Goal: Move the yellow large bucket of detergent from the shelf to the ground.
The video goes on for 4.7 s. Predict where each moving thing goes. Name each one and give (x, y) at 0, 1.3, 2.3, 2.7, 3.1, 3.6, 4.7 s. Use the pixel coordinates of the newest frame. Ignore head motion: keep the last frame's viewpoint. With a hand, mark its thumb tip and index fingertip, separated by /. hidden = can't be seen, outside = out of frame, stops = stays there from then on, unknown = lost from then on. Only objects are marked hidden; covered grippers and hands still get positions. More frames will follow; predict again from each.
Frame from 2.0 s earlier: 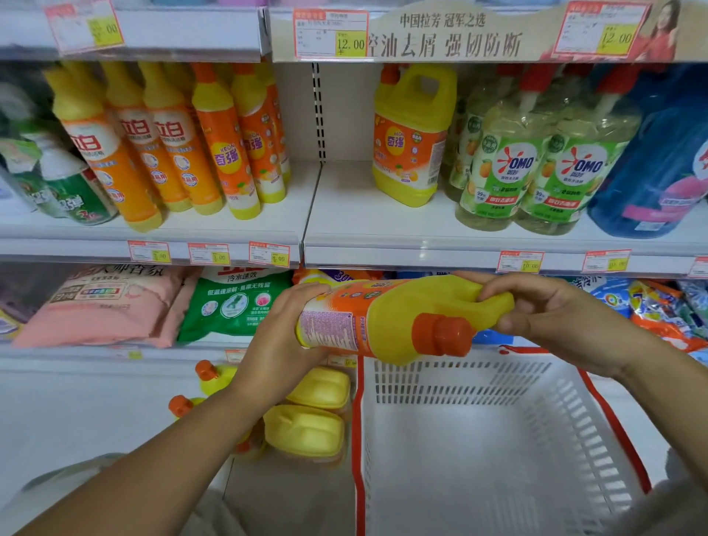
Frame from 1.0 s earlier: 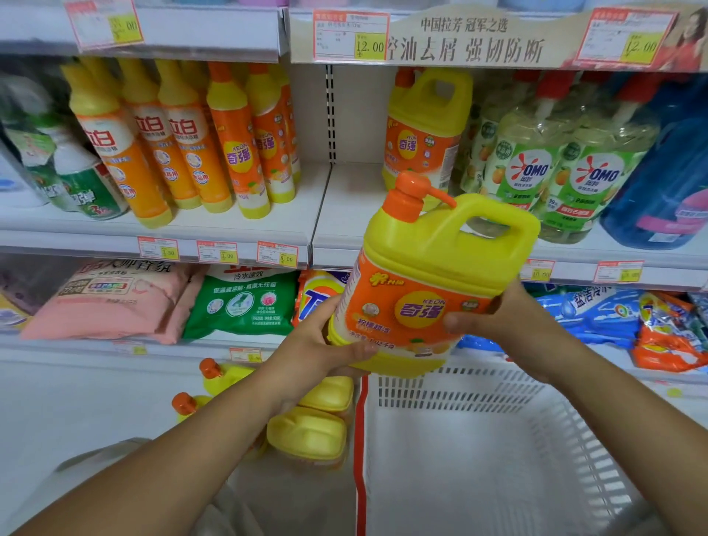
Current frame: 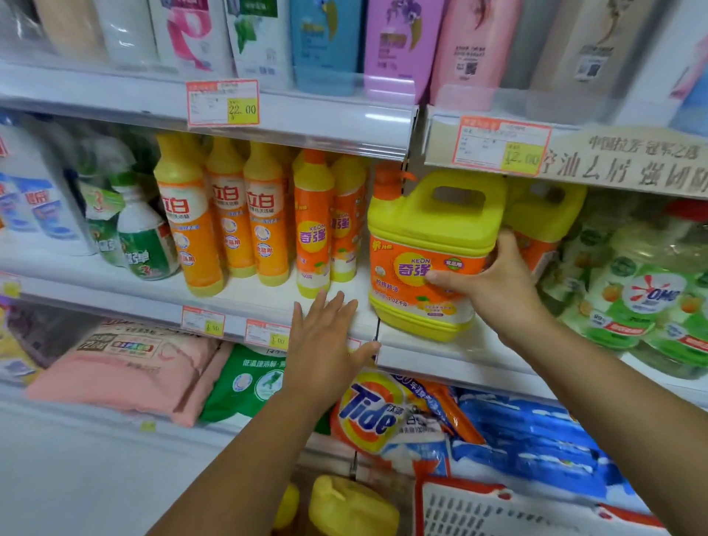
yellow Keon detergent jug with orange pump: (431, 254) (415, 204) (386, 204) hidden hidden hidden hidden
yellow Keon detergent jug with orange pump: (542, 227) (542, 227) (442, 229) (420, 213) (418, 212) (416, 218) (416, 218)
yellow Keon detergent jug with orange pump: outside outside outside outside outside outside (374, 342)
left hand: (378, 336)/(355, 292) (370, 333)/(353, 315) (371, 333)/(354, 314) (370, 332)/(353, 316) (369, 335)/(358, 308) (202, 509)/(212, 450) (340, 407)/(329, 333)
right hand: (427, 278)/(466, 234) (424, 250)/(434, 251) (435, 271)/(460, 247) (408, 246)/(427, 230) (415, 249)/(440, 245) (266, 488)/(260, 466) (358, 412)/(389, 326)

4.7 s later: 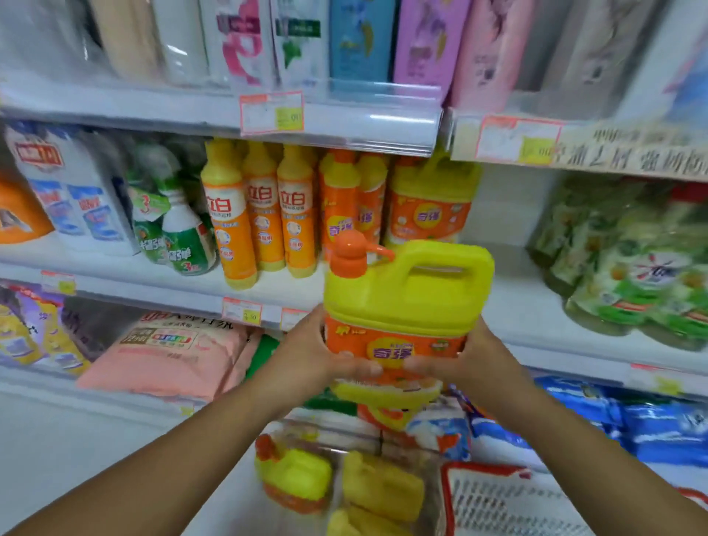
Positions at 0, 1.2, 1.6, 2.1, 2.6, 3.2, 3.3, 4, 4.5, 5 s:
yellow Keon detergent jug with orange pump: (404, 320) (437, 223) (443, 226) (443, 226) (443, 226) (443, 226) (443, 226) (443, 226) hidden hidden
yellow Keon detergent jug with orange pump: (294, 475) (294, 475) (294, 475) (288, 470) (351, 367) (447, 247) (449, 243) (449, 240) (440, 248) (440, 248)
left hand: (379, 374)/(364, 312) (391, 283)/(376, 255) (307, 379)/(316, 361) (260, 502)/(259, 424) (320, 416)/(322, 361) (427, 286)/(406, 245) (428, 281)/(408, 241) (428, 277)/(409, 243) (340, 498)/(331, 468) outside/(350, 495)
right hand: (398, 375)/(418, 304) (431, 275)/(451, 262) (363, 390)/(358, 376) (283, 471)/(300, 448) (387, 358)/(390, 317) (454, 276)/(472, 227) (456, 270)/(474, 230) (444, 294)/(460, 261) (392, 512)/(389, 487) (374, 528)/(389, 517)

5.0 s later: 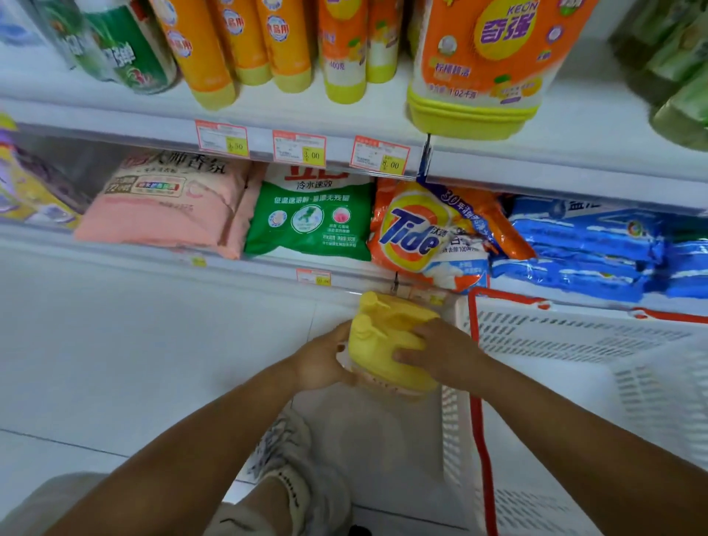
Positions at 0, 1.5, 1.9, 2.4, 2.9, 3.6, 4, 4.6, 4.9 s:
pale yellow Liby detergent jug: (389, 351) (695, 8) outside outside outside stops
pale yellow Liby detergent jug: (393, 306) (393, 306) (393, 306) (393, 306) (393, 306) (383, 326) (403, 317) (688, 114) outside
left hand: (359, 386)/(365, 329) (498, 184)/(500, 138) (497, 182)/(497, 138) (494, 184)/(495, 141) (489, 182)/(496, 135) (367, 354)/(350, 311) (368, 348)/(371, 286) (662, 176)/(621, 68) (704, 53)/outside
right hand: (389, 354)/(404, 345) (645, 74)/outside (596, 79)/outside (581, 52)/(707, 4) (616, 82)/(687, 38) (391, 326)/(404, 299) (413, 294)/(418, 285) (637, 209)/outside (692, 99)/outside

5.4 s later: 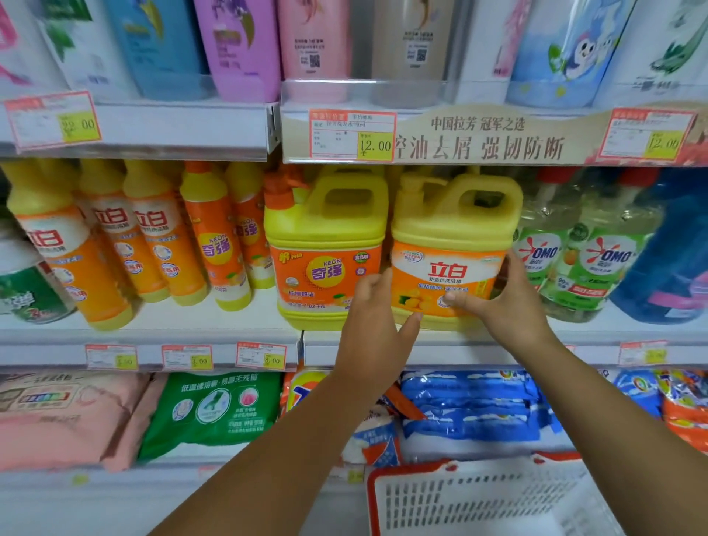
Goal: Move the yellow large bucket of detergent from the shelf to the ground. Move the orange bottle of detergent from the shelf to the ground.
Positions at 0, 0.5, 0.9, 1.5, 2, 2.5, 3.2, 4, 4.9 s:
white shopping basket with red rim: (487, 503) (487, 503) (487, 503) outside outside outside stops
slim orange Keon detergent bottle: (215, 235) (215, 235) (215, 235) (215, 235) (215, 235) (215, 235) (227, 231) (226, 423) (335, 470)
left hand: (417, 307)/(391, 260) (389, 390)/(371, 349) outside outside outside outside/(183, 497) (147, 375)/(138, 331) outside/(198, 475) outside/(309, 489)
right hand: (444, 296)/(480, 252) (472, 331)/(493, 292) outside outside outside outside (193, 262)/(245, 237) (206, 363)/(263, 313) (351, 424)/(361, 384)

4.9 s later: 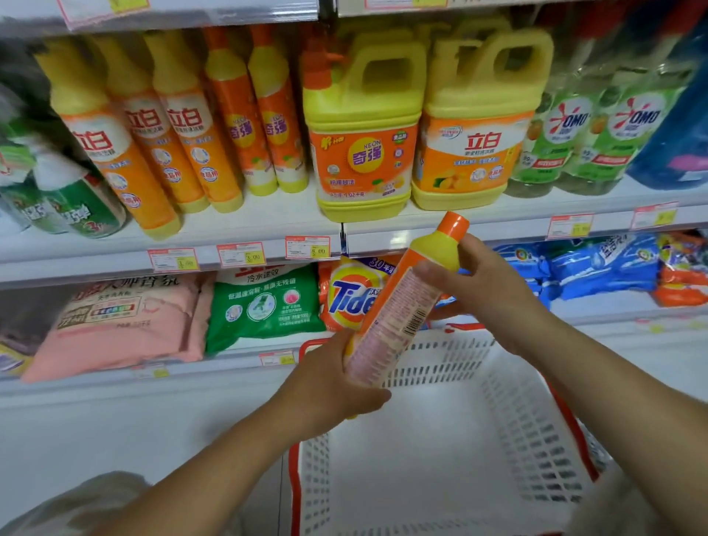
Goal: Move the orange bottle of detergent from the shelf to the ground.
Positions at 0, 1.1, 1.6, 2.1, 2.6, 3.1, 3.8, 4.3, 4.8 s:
slim orange Keon detergent bottle: (400, 309) (382, 330) (208, 359) (229, 397) (239, 394) stops
slim orange Keon detergent bottle: (279, 111) (279, 111) (279, 111) (279, 111) (279, 111) (279, 111) (253, 129) (266, 212) (384, 306)
left hand: (396, 392)/(376, 333) (367, 403)/(359, 352) (190, 403)/(193, 374) (184, 457)/(187, 432) (177, 376)/(178, 342) (225, 247)/(203, 214) (233, 250)/(207, 214) (292, 314)/(283, 267) (372, 402)/(362, 342)
right hand: (418, 263)/(416, 243) (410, 287)/(407, 251) (201, 360)/(205, 314) (224, 408)/(223, 380) (216, 360)/(218, 333) (253, 185)/(282, 145) (250, 183)/(273, 167) (263, 274)/(277, 246) (388, 310)/(396, 243)

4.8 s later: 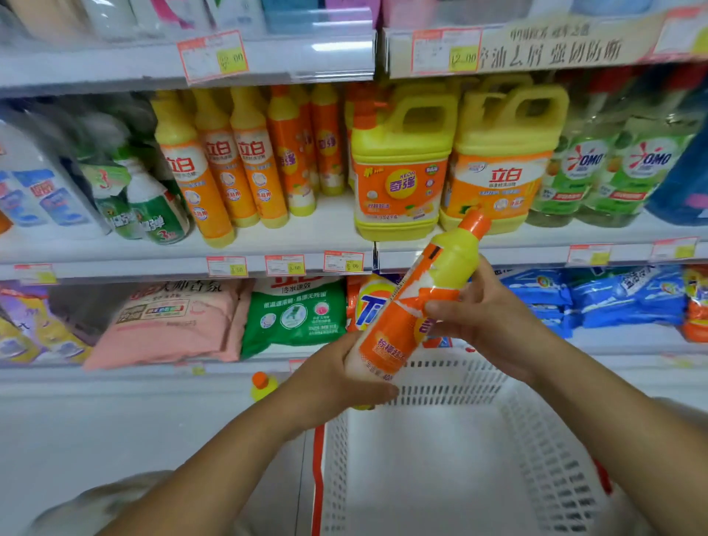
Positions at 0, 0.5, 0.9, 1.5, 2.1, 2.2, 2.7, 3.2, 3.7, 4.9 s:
slim orange Keon detergent bottle: (418, 304) (413, 310) (409, 319) (423, 432) (429, 468) (428, 466) (426, 459) stops
slim orange Keon detergent bottle: (291, 151) (291, 151) (291, 151) (291, 151) (291, 151) (291, 151) (291, 151) (291, 151) (295, 161) (422, 308)
left hand: (401, 393)/(393, 342) (406, 375)/(399, 335) (400, 376)/(395, 338) (350, 419)/(338, 386) (333, 420)/(321, 385) (335, 419)/(324, 384) (295, 273)/(274, 241) (285, 258)/(270, 244) (292, 260)/(265, 223) (407, 387)/(396, 339)
right hand: (419, 312)/(427, 257) (434, 277)/(431, 248) (429, 297)/(423, 255) (414, 444)/(430, 421) (418, 464)/(436, 448) (419, 458)/(436, 435) (354, 299)/(354, 274) (290, 176)/(317, 146) (282, 181)/(299, 165) (453, 271)/(444, 249)

